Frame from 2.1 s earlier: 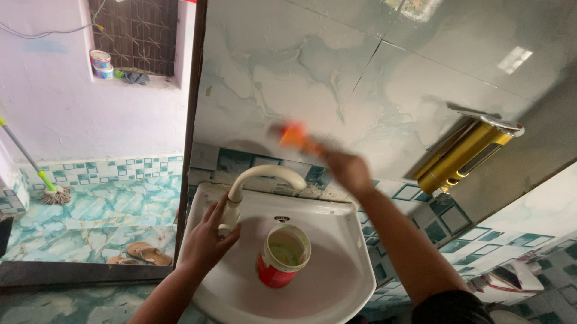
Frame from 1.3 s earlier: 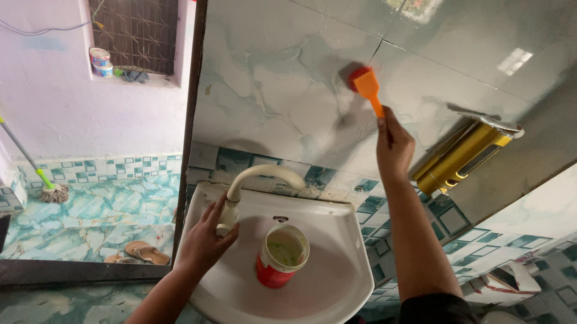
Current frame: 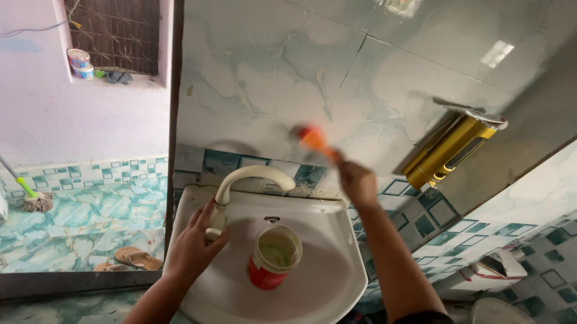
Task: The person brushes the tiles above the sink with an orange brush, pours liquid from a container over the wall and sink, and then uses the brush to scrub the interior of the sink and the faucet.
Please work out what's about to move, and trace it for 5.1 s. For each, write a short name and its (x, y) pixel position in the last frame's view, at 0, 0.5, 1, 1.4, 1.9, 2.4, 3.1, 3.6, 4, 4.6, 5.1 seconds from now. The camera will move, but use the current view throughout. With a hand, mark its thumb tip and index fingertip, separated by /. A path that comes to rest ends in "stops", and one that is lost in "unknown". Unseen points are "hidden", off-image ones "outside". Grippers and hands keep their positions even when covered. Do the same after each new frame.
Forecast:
orange scrub brush: (318, 144) (333, 141) (326, 134) (299, 160) (296, 164) (304, 149) (305, 110) (253, 110) (234, 29) (194, 137) (195, 142)
right hand: (339, 166)/(334, 161) (348, 167)/(350, 166) (339, 162)/(337, 154) (321, 177)/(320, 177) (319, 180)/(316, 174) (326, 172)/(325, 169) (325, 139)/(325, 129) (288, 125)/(280, 115) (264, 73)/(258, 64) (231, 137)/(216, 118) (224, 139)/(218, 126)

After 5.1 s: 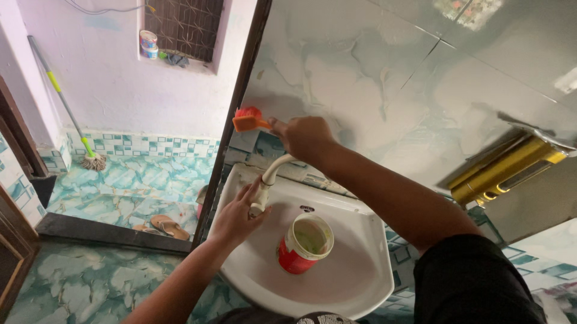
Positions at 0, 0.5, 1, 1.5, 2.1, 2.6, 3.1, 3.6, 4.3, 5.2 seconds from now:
orange scrub brush: (255, 121) (259, 115) (281, 93) (476, 6) (420, 60) (484, 70) (487, 105) (356, 242) (376, 277) (376, 277)
red and white plastic container: (306, 244) (306, 244) (306, 244) (306, 244) (306, 244) (306, 244) (306, 244) (306, 244) (307, 247) outside
left hand: (270, 210)/(257, 174) (271, 211)/(259, 174) (269, 213)/(260, 174) (267, 213)/(255, 173) (267, 214)/(255, 177) (269, 216)/(257, 176) (268, 216)/(256, 179) (271, 211)/(264, 177) (272, 214)/(261, 179) outside
right hand: (283, 123)/(278, 111) (292, 119)/(291, 111) (319, 99)/(317, 87) (466, 59)/(469, 45) (424, 103)/(425, 88) (471, 113)/(476, 101) (466, 141)/(471, 131) (370, 254)/(367, 254) (307, 265)/(308, 259) outside

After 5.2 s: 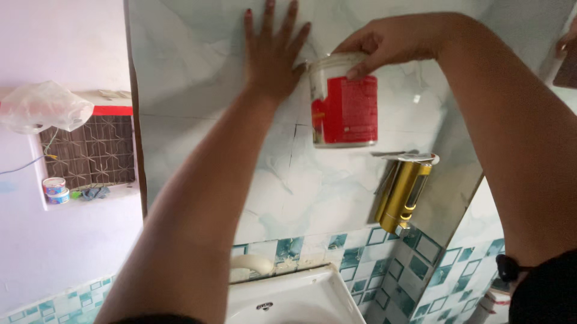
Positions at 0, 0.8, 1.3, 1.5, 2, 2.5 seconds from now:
red and white plastic container: (343, 102) (294, 173) (370, 97) (383, 141) (397, 264) (365, 246)
left hand: (310, 67)/(310, 25) (259, 142)/(262, 113) (329, 108)/(330, 81) (344, 145)/(361, 116) (307, 219)/(326, 208) (299, 224)/(313, 212)
right hand: (348, 86)/(335, 62) (290, 154)/(270, 143) (377, 85)/(366, 68) (390, 117)/(375, 104) (386, 239)/(371, 229) (370, 233)/(355, 221)

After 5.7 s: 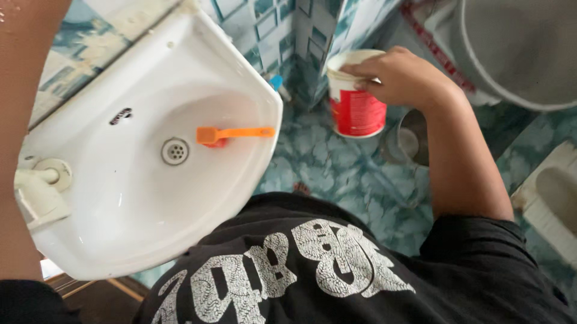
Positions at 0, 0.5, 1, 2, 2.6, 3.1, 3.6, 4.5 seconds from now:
red and white plastic container: (357, 97) (339, 85) (324, 75) (321, 112) (302, 0) (305, 104) (262, 56) hidden

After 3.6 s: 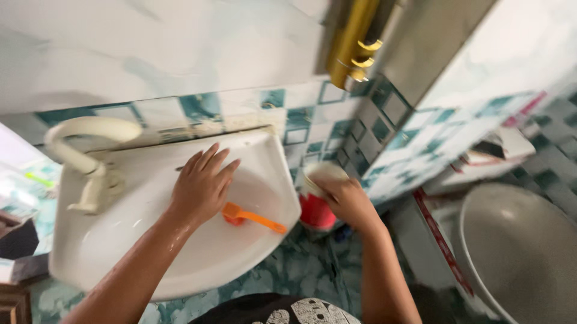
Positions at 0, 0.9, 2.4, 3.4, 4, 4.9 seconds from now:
red and white plastic container: (319, 198) outside (185, 185) (176, 202) (186, 206) (186, 206)
cream faucet handle: (87, 205) hidden (117, 176) (75, 208) (93, 206) (120, 206)
left hand: (228, 178)/(237, 162) (125, 233)/(136, 214) (120, 169)/(109, 167) (93, 206)/(70, 205) (110, 196)/(84, 196) (132, 183)/(106, 184)
right hand: (325, 194)/(314, 180) outside (179, 204)/(164, 191) (170, 219)/(163, 208) (203, 131)/(194, 134) (200, 145)/(191, 142)

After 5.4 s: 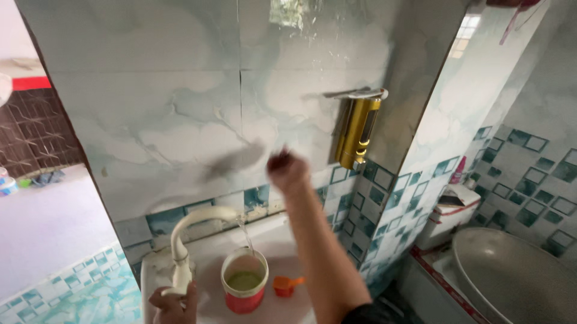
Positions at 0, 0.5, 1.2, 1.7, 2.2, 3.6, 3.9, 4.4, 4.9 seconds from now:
red and white plastic container: (244, 280) (244, 280) (244, 280) (244, 280) (244, 280) (271, 263) (234, 277) (266, 253) (292, 233)
cream faucet handle: (178, 290) (174, 286) (172, 289) (174, 287) (175, 285) (178, 278) stops
left hand: (189, 277)/(162, 283) (191, 280)/(162, 288) (188, 282)/(159, 290) (190, 282)/(161, 288) (193, 280)/(165, 288) outside outside outside (258, 320)/(246, 302)
right hand: (290, 152)/(283, 147) (252, 222)/(250, 218) (278, 169)/(264, 159) (255, 213)/(242, 209) (253, 213)/(250, 217) (268, 261)/(255, 252) (240, 268)/(226, 259) (258, 260)/(245, 255) (281, 253)/(276, 250)

